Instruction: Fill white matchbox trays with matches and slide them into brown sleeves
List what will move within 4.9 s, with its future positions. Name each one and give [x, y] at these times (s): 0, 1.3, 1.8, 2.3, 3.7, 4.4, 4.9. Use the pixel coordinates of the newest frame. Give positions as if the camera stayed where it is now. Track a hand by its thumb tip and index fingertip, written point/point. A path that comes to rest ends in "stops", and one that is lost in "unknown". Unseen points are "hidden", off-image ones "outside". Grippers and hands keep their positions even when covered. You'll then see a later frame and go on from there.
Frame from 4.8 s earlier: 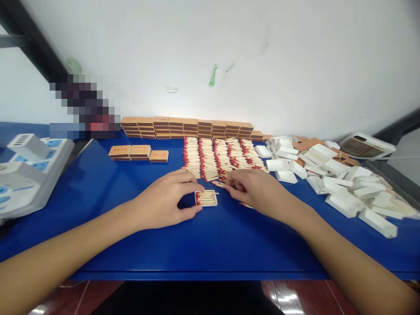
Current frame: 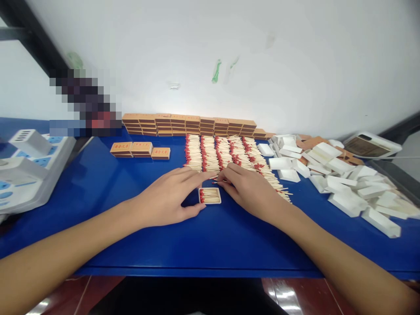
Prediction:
red-tipped match: hidden hidden hidden hidden hidden [228, 181] [221, 187]
right hand: [220, 180]/[221, 182] [224, 180]/[226, 183] [225, 180]/[227, 183] [215, 188]/[215, 191] [217, 184]/[218, 188] [234, 182]/[238, 187] [230, 185]/[231, 190]

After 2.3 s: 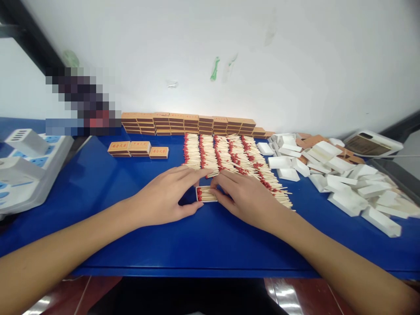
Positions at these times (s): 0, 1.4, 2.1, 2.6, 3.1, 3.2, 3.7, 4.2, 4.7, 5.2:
red-tipped match: hidden hidden [227, 181] [219, 187] [207, 188] hidden hidden hidden hidden hidden
red-tipped match: hidden hidden hidden hidden hidden hidden [212, 176] [206, 184] [207, 189] hidden
right hand: [214, 188]/[214, 191] [216, 184]/[216, 188] [233, 182]/[237, 187] [229, 185]/[230, 190] [222, 187]/[225, 191] [224, 181]/[226, 185] [224, 179]/[211, 176] [212, 179]/[212, 182] [217, 190]/[215, 192] [214, 187]/[214, 191]

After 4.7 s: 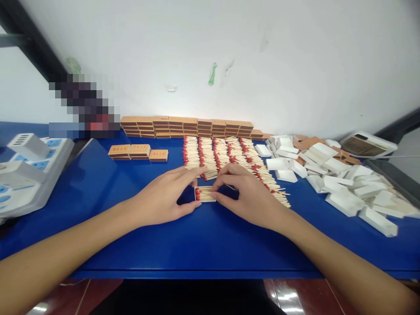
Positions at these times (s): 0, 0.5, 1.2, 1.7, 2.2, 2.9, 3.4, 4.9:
left hand: [199, 201]/[210, 173] [200, 203]/[212, 173] [199, 202]/[211, 172] [199, 203]/[211, 173] [199, 202]/[210, 173] [201, 204]/[212, 174] [201, 203]/[205, 195] [203, 196]/[206, 192]
right hand: [216, 191]/[214, 194] [213, 189]/[213, 193] [221, 188]/[224, 191] [228, 180]/[229, 181] [231, 181]/[233, 187] [214, 189]/[212, 193] [233, 182]/[235, 187] [217, 190]/[218, 193]

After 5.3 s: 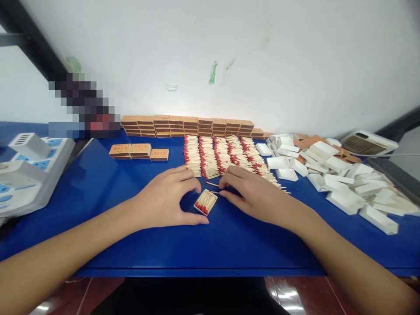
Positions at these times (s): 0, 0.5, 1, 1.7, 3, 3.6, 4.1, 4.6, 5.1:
white matchbox tray with matches: [205, 202] [207, 199] [209, 197] [211, 200] [209, 202] [207, 195] [208, 193] [206, 190] [206, 189]
left hand: [208, 221]/[198, 196] [212, 219]/[203, 195] [205, 206]/[202, 194] [206, 208]/[202, 196] [205, 212]/[200, 200] [203, 204]/[198, 191] [203, 200]/[198, 191] [200, 197]/[197, 188] [200, 197]/[198, 187]
right hand: [223, 191]/[222, 193] [222, 192]/[221, 194] [228, 185]/[230, 190] [219, 184]/[222, 186] [212, 198]/[214, 203] [315, 130]/[317, 132] [320, 136]/[327, 141] [310, 135]/[317, 138] [254, 132]/[263, 132]

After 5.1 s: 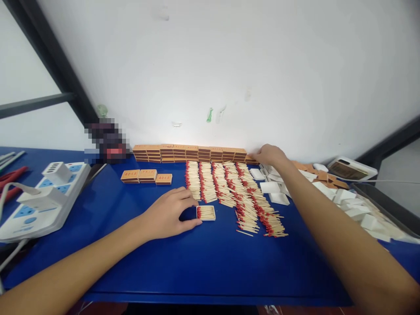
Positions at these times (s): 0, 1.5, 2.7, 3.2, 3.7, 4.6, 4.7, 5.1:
white matchbox tray with matches: [206, 213] [205, 214] [216, 198] [217, 192] [217, 189] [216, 196] hidden hidden
brown matchbox sleeve: [252, 157] [200, 194] [196, 197] [197, 193] [198, 189] [202, 196] stops
left hand: [200, 220]/[198, 211] [194, 204]/[195, 191] [190, 205]/[193, 188] [191, 205]/[192, 189] [190, 195]/[191, 185] [199, 208]/[201, 187] [201, 212]/[203, 191] [203, 214]/[203, 193]
right hand: [249, 157]/[258, 157] [211, 227]/[213, 211] [223, 205]/[218, 192] [222, 201]/[221, 188] [223, 197]/[223, 184] [215, 206]/[217, 191] [212, 208]/[213, 193] [212, 216]/[204, 183]

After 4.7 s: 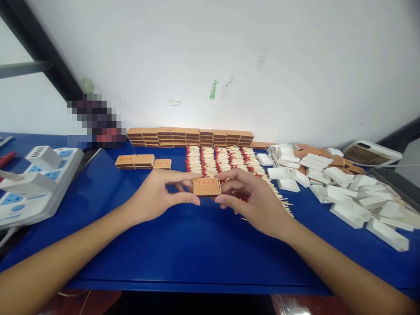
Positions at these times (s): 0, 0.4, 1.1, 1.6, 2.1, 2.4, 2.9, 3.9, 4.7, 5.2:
brown matchbox sleeve: [207, 186] [205, 183] [162, 161] stops
empty white matchbox tray: [289, 186] [289, 186] [289, 186] [289, 186] [289, 186] [289, 186] [289, 186] [212, 216] [210, 210] [209, 210]
left hand: [202, 200]/[204, 177] [205, 202]/[205, 179] [163, 168]/[162, 159] [170, 170]/[168, 154] [169, 170]/[167, 152] [168, 169]/[165, 151] [177, 168]/[175, 147] [207, 228]/[204, 219] [203, 220]/[202, 204] [205, 224]/[204, 207]
right hand: [215, 196]/[216, 179] [214, 204]/[206, 168] [225, 188]/[216, 185] [225, 189]/[217, 189] [234, 176]/[228, 178] [269, 160]/[267, 165] [281, 175]/[286, 179] [226, 198]/[223, 199] [233, 188]/[238, 192] [260, 224]/[264, 221]

